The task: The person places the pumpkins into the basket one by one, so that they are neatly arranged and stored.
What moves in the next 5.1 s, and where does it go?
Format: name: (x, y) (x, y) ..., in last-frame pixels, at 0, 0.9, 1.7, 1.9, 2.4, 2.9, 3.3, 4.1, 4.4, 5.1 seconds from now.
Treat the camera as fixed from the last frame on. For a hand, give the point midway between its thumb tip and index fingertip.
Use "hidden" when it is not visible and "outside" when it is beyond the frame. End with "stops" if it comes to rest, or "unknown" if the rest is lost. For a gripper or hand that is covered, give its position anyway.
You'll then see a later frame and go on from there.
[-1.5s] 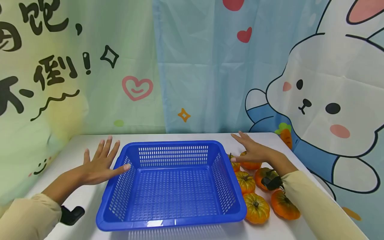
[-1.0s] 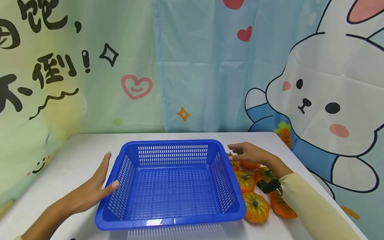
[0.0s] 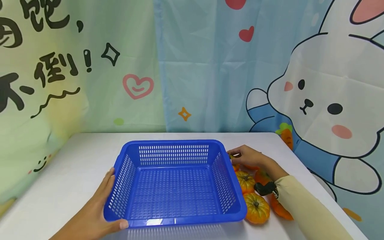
small orange pumpkin: (235, 165) (235, 164) (236, 151) (237, 147) (231, 140) (217, 143) (203, 146) (171, 162) (163, 177) (145, 194)
right hand: (230, 156) (232, 156) (240, 145) (242, 141) (237, 133) (223, 135) (208, 138) (176, 154) (167, 167) (150, 183)

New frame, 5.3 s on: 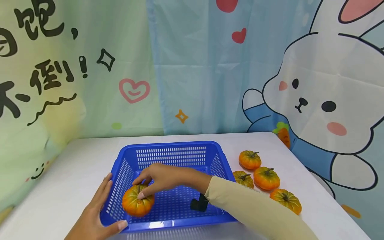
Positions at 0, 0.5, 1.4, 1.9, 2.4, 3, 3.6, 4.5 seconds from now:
small orange pumpkin: (138, 201) (133, 210) stops
right hand: (143, 190) (136, 200) (138, 204) (141, 193) (141, 181) (144, 175) (168, 164) (220, 164)

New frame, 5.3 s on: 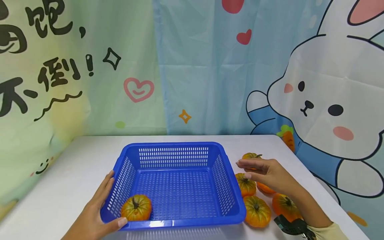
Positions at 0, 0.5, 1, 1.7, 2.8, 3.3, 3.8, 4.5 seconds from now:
small orange pumpkin: (245, 185) (245, 185) (245, 185) (245, 186) (244, 170) (245, 159) (233, 156) (215, 155)
right hand: (244, 167) (246, 169) (245, 175) (244, 176) (250, 160) (251, 151) (239, 148) (221, 146)

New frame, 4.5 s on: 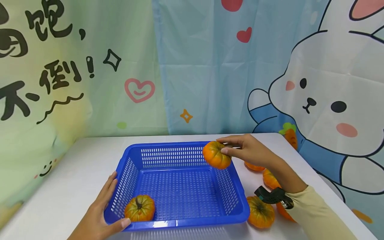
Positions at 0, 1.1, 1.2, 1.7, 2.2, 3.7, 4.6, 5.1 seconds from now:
small orange pumpkin: (217, 155) (187, 165) (185, 166) (176, 174) (169, 187) (171, 208) stops
right hand: (223, 145) (192, 155) (190, 156) (180, 166) (173, 177) (175, 197) (185, 183) (196, 178)

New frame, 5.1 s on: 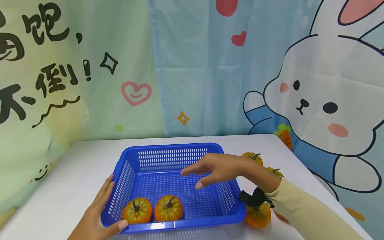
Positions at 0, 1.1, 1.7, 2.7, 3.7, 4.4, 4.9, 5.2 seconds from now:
small orange pumpkin: (257, 214) (257, 214) (257, 214) (257, 214) (256, 213) (255, 210) (253, 203) (253, 200)
right hand: (193, 178) (230, 178) (251, 182) (259, 195) (253, 199) (252, 199) (253, 192) (254, 188)

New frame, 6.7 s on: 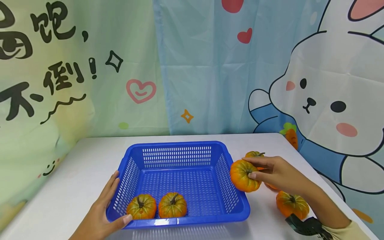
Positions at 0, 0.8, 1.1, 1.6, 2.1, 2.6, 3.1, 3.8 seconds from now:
small orange pumpkin: (245, 175) (224, 176) (217, 180) (206, 186) (202, 194) (201, 201) (201, 205) (201, 205)
right hand: (249, 166) (226, 167) (219, 170) (206, 176) (202, 185) (199, 193) (201, 197) (207, 184)

